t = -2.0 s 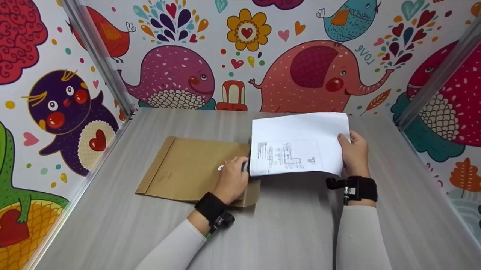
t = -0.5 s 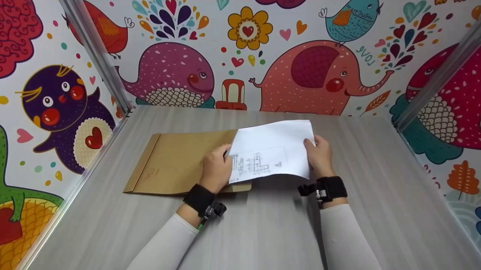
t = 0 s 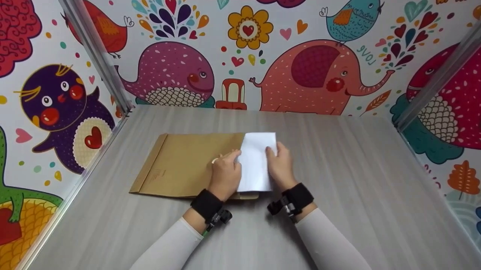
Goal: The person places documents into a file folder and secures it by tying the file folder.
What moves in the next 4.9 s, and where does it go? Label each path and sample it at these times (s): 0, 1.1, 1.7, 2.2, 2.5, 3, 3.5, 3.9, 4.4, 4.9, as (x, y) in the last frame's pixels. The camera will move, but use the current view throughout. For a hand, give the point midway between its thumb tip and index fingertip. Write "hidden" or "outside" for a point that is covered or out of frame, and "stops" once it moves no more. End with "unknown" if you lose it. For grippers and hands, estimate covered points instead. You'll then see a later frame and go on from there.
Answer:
white printed document: (254, 161) (258, 152) hidden hidden hidden hidden hidden hidden hidden hidden
brown string-tie file envelope: (194, 164) (209, 171) (200, 169) (201, 170) (200, 169) (200, 169) (200, 168) (200, 169) (201, 169) (214, 169)
left hand: (239, 159) (251, 167) (249, 172) (242, 178) (242, 184) stops
right hand: (268, 149) (248, 173) (276, 165) (268, 172) (260, 180) (270, 169) (300, 151) (315, 151) (259, 188) (277, 173)

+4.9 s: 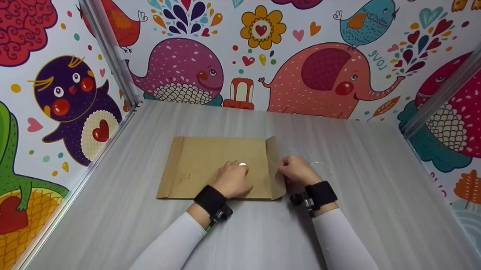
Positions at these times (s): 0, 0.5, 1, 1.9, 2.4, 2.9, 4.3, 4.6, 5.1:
brown string-tie file envelope: (221, 167) (254, 163) (255, 168) (251, 181) (246, 179) (255, 196) (262, 212) stops
left hand: (248, 183) (227, 171) (229, 179) (247, 195) (246, 197) (248, 209) (240, 174) (240, 177) (241, 188)
right hand: (283, 174) (313, 163) (309, 167) (296, 166) (294, 166) (282, 164) (265, 172) (266, 174) (263, 176)

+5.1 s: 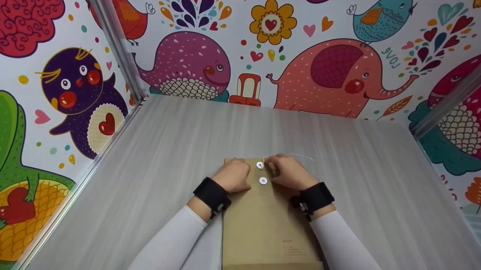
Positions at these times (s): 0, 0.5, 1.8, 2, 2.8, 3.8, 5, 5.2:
brown string-tie file envelope: (267, 210) (267, 210) (273, 189) (294, 182) (312, 193) (313, 195) (304, 180) (302, 176)
left hand: (246, 185) (248, 193) (251, 193) (258, 198) (267, 216) (269, 210) (268, 206) (267, 203)
right hand: (269, 174) (270, 174) (286, 184) (292, 182) (270, 177) (279, 168) (301, 183) (289, 187)

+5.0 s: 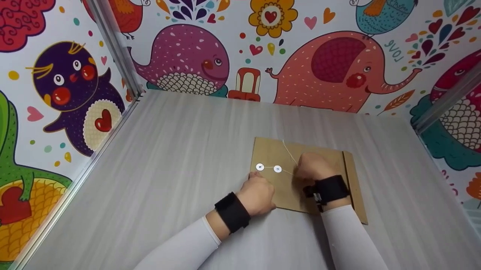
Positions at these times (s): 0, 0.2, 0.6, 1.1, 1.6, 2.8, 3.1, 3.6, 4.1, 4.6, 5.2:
left hand: (269, 203) (268, 200) (265, 200) (262, 201) (264, 190) (273, 189) (274, 185) (265, 186) (240, 175) (228, 179) (227, 176)
right hand: (302, 179) (290, 184) (283, 193) (269, 163) (263, 167) stops

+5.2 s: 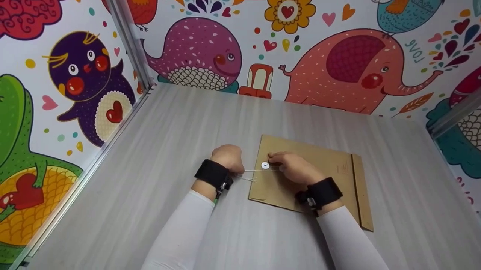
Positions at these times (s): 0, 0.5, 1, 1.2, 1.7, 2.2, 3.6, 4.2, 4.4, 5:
brown string-tie file envelope: (310, 179) (312, 185) (304, 198) (304, 198) (315, 190) (319, 191) (319, 191) (313, 176) (310, 172) (309, 173)
left hand: (235, 173) (242, 162) (254, 162) (253, 163) (258, 171) (271, 198) (269, 208) (269, 204) (269, 201) (265, 205)
right hand: (275, 165) (275, 174) (269, 186) (268, 185) (280, 177) (278, 162) (292, 171) (298, 175) (297, 174) (297, 166)

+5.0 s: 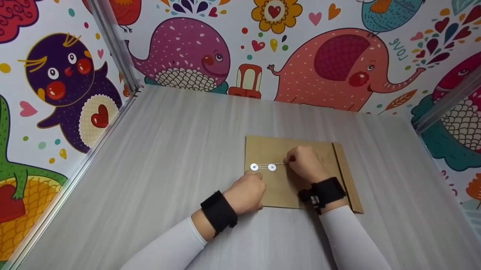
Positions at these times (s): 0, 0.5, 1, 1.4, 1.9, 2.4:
left hand: (258, 206) (260, 209) (261, 205) (261, 201) (258, 190) (266, 175)
right hand: (289, 166) (294, 172) (274, 189) (278, 178) (289, 171) (290, 169)

